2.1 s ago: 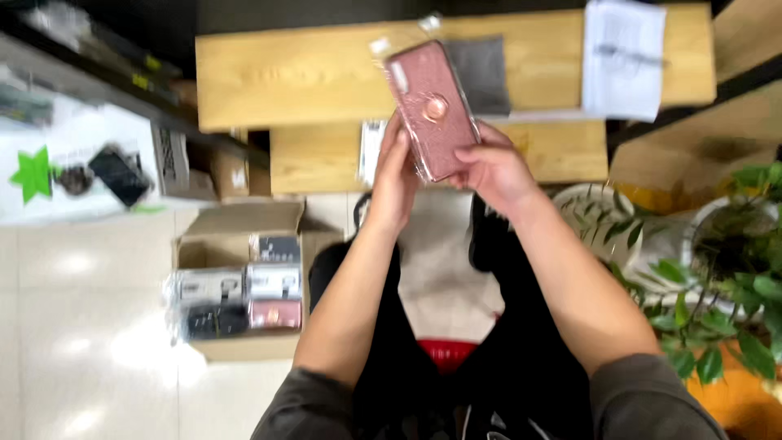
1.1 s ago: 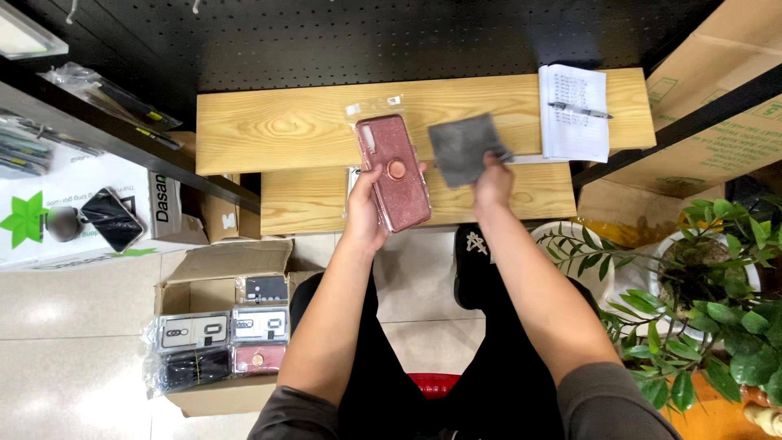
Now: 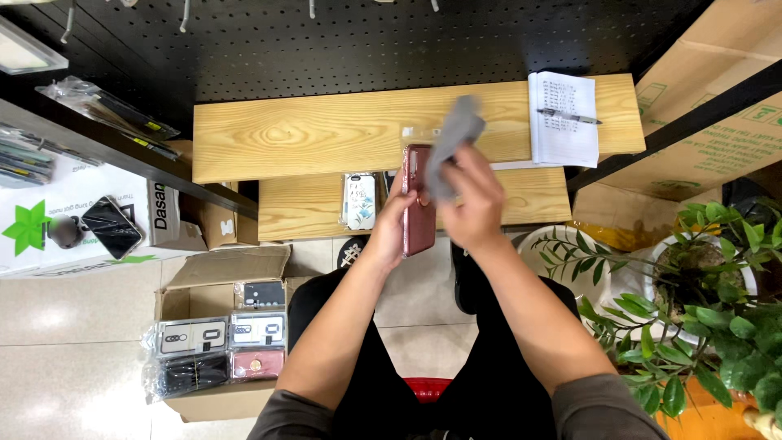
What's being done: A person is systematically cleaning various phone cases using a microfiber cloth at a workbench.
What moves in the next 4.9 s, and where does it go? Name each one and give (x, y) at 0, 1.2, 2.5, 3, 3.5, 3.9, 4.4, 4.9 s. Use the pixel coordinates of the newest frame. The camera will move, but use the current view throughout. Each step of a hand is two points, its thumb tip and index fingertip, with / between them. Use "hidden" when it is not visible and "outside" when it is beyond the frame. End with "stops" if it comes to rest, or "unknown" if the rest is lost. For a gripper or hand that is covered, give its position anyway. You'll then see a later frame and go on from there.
pink phone case in clear plastic sleeve: (418, 198) (348, 169) (340, 164) (410, 195) (351, 168) (352, 163) (394, 181) (415, 197)
gray microfiber cloth: (453, 144) (394, 242) (424, 233) (453, 174) (418, 223) (460, 201) (432, 203) (478, 179)
left hand: (414, 191)/(419, 159) (324, 171)/(321, 143) (312, 164)/(322, 144) (390, 183)/(383, 154) (332, 165)/(322, 140) (330, 165)/(314, 140) (381, 173)/(366, 145) (397, 176)/(399, 151)
right hand: (434, 175)/(435, 170) (382, 234)/(367, 218) (438, 227)/(438, 213) (451, 196)/(435, 154) (424, 236)/(399, 213) (469, 190)/(463, 186) (436, 211)/(425, 175) (498, 175)/(494, 175)

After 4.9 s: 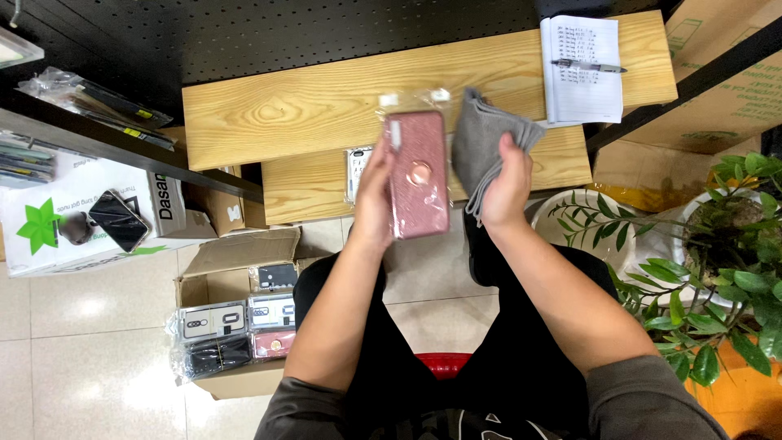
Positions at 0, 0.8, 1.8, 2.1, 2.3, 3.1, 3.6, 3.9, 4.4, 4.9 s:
pink phone case in clear plastic sleeve: (418, 172) (426, 207) (381, 151) (408, 153) (416, 219) (365, 162) (432, 212) (436, 197) (385, 151) (410, 140)
gray microfiber cloth: (486, 147) (447, 135) (399, 220) (408, 211) (439, 168) (388, 234) (442, 159) (463, 145) (483, 147) (498, 143)
left hand: (396, 150)/(397, 123) (408, 172)/(435, 155) (364, 154)/(373, 132) (387, 170)/(401, 147) (418, 173)/(438, 169) (355, 154)/(353, 134) (425, 179)/(422, 152) (452, 197)/(444, 150) (372, 156)/(371, 134) (421, 168)/(419, 144)
right hand: (509, 141)/(504, 142) (429, 166)/(416, 126) (411, 253)/(374, 225) (410, 254)/(379, 219) (439, 209)/(410, 172) (390, 249)/(369, 221) (446, 175)/(429, 145) (472, 147)/(455, 121) (507, 143)/(505, 144) (496, 124)/(487, 122)

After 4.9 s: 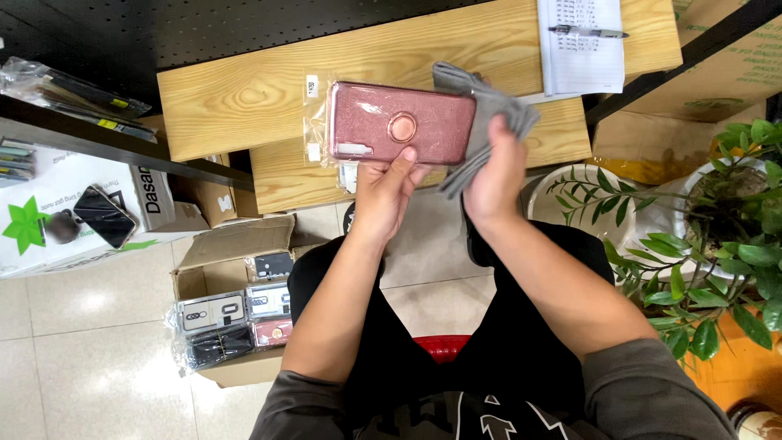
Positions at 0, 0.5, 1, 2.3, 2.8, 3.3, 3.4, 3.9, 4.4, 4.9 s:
pink phone case in clear plastic sleeve: (398, 123) (372, 124) (333, 113) (325, 114) (375, 114) (430, 190) (425, 184) (419, 211) (417, 203) (415, 194)
gray microfiber cloth: (491, 122) (454, 156) (418, 179) (445, 151) (390, 172) (455, 127) (456, 133) (430, 133) (431, 168) (460, 145)
left hand: (412, 152)/(409, 127) (392, 144)/(387, 128) (353, 129)/(351, 119) (315, 127)/(326, 113) (322, 132)/(391, 116) (436, 185)/(430, 132) (427, 179)/(429, 135) (418, 185)/(427, 147) (418, 199)/(435, 188) (422, 191)/(427, 142)
right hand: (488, 102)/(480, 100) (457, 145)/(448, 113) (427, 172)/(425, 153) (456, 125)/(450, 138) (372, 225)/(353, 180) (463, 140)/(441, 102) (470, 137)/(444, 104) (435, 178)/(413, 133) (401, 218)/(376, 174) (477, 129)/(481, 133)

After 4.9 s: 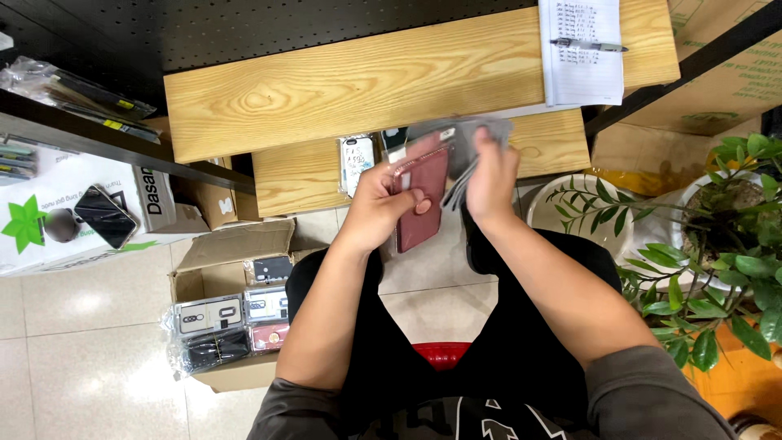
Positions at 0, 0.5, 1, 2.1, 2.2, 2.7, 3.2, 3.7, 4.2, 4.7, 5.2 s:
pink phone case in clear plastic sleeve: (419, 198) (413, 231) (412, 203) (383, 142) (380, 134) (425, 214) (370, 136) (396, 157) (426, 164) (391, 128) (441, 213)
gray microfiber cloth: (463, 152) (418, 161) (453, 154) (431, 169) (390, 195) (430, 131) (478, 137) (438, 166) (497, 132) (399, 190) (448, 141)
left hand: (426, 195)/(432, 147) (421, 201)/(426, 171) (413, 188)/(408, 135) (368, 141)/(381, 122) (355, 137)/(379, 123) (398, 152)/(439, 142) (359, 151)/(350, 111) (381, 157)/(391, 119) (408, 169)/(411, 120) (315, 142)/(379, 108) (442, 190)/(435, 131)
right hand: (480, 136)/(484, 140) (418, 207)/(389, 171) (461, 161)/(433, 135) (423, 213)/(405, 166) (383, 243)/(362, 203) (420, 163)/(409, 114) (473, 117)/(465, 99) (433, 185)/(420, 141) (519, 122)/(499, 81) (367, 247)/(358, 186) (447, 167)/(435, 112)

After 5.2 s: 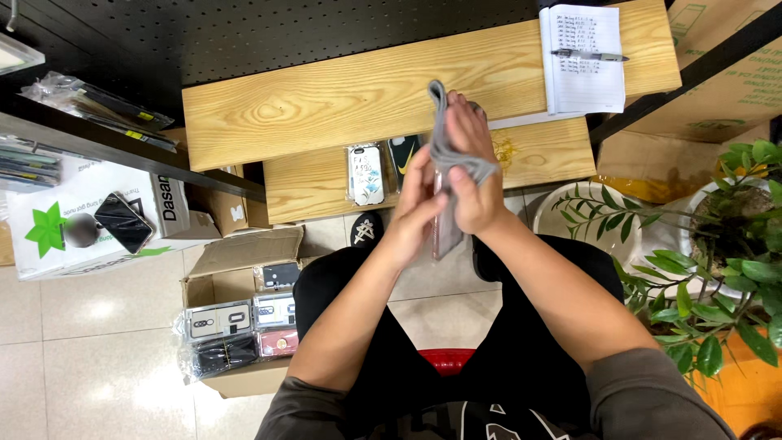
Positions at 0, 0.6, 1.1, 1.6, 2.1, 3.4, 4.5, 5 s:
pink phone case in clear plastic sleeve: (445, 214) (423, 221) (426, 192) (426, 242) (432, 205) (431, 219) (372, 161) (376, 157)
gray microfiber cloth: (451, 144) (444, 161) (468, 135) (436, 165) (468, 147) (449, 145) (441, 167) (427, 190)
left hand: (446, 191)/(438, 136) (432, 198)/(448, 188) (423, 194)/(427, 139) (417, 201)/(431, 170) (425, 209)/(430, 142) (420, 196)/(419, 137) (342, 134)/(335, 120) (351, 134)/(341, 126)
right hand: (450, 169)/(439, 117) (436, 179)/(413, 150) (467, 170)/(445, 129) (420, 214)/(394, 175) (461, 143)/(446, 122) (448, 178)/(426, 144) (451, 161)/(423, 142) (424, 181)/(409, 153)

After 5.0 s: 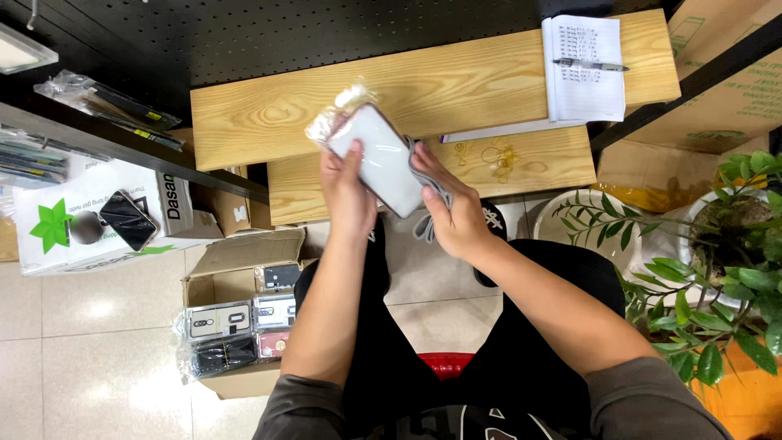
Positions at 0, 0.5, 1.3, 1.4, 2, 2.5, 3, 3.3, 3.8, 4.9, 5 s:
pink phone case in clear plastic sleeve: (380, 160) (421, 187) (364, 122) (354, 123) (391, 137) (377, 132) (345, 130) (371, 131) (443, 210) (437, 189) (441, 179)
gray microfiber cloth: (430, 193) (476, 152) (452, 170) (449, 174) (467, 163) (461, 168) (460, 152) (408, 185) (445, 152) (441, 155) (458, 149)
left hand: (356, 138)/(347, 130) (412, 159)/(407, 148) (376, 138)/(371, 129) (365, 141)/(356, 127) (399, 151)/(388, 132) (374, 151)/(375, 139) (338, 142)/(351, 106) (350, 151)/(392, 118) (441, 165)/(472, 182) (438, 156)/(433, 121) (439, 170)/(428, 135)
right hand: (427, 184)/(412, 157) (488, 132)/(478, 137) (452, 157)/(443, 140) (455, 153)/(452, 147) (438, 152)/(446, 130) (445, 147)/(441, 143) (441, 167)/(440, 151) (383, 237)/(368, 193) (438, 164)/(425, 121) (444, 177)/(429, 141) (463, 162)/(445, 125)

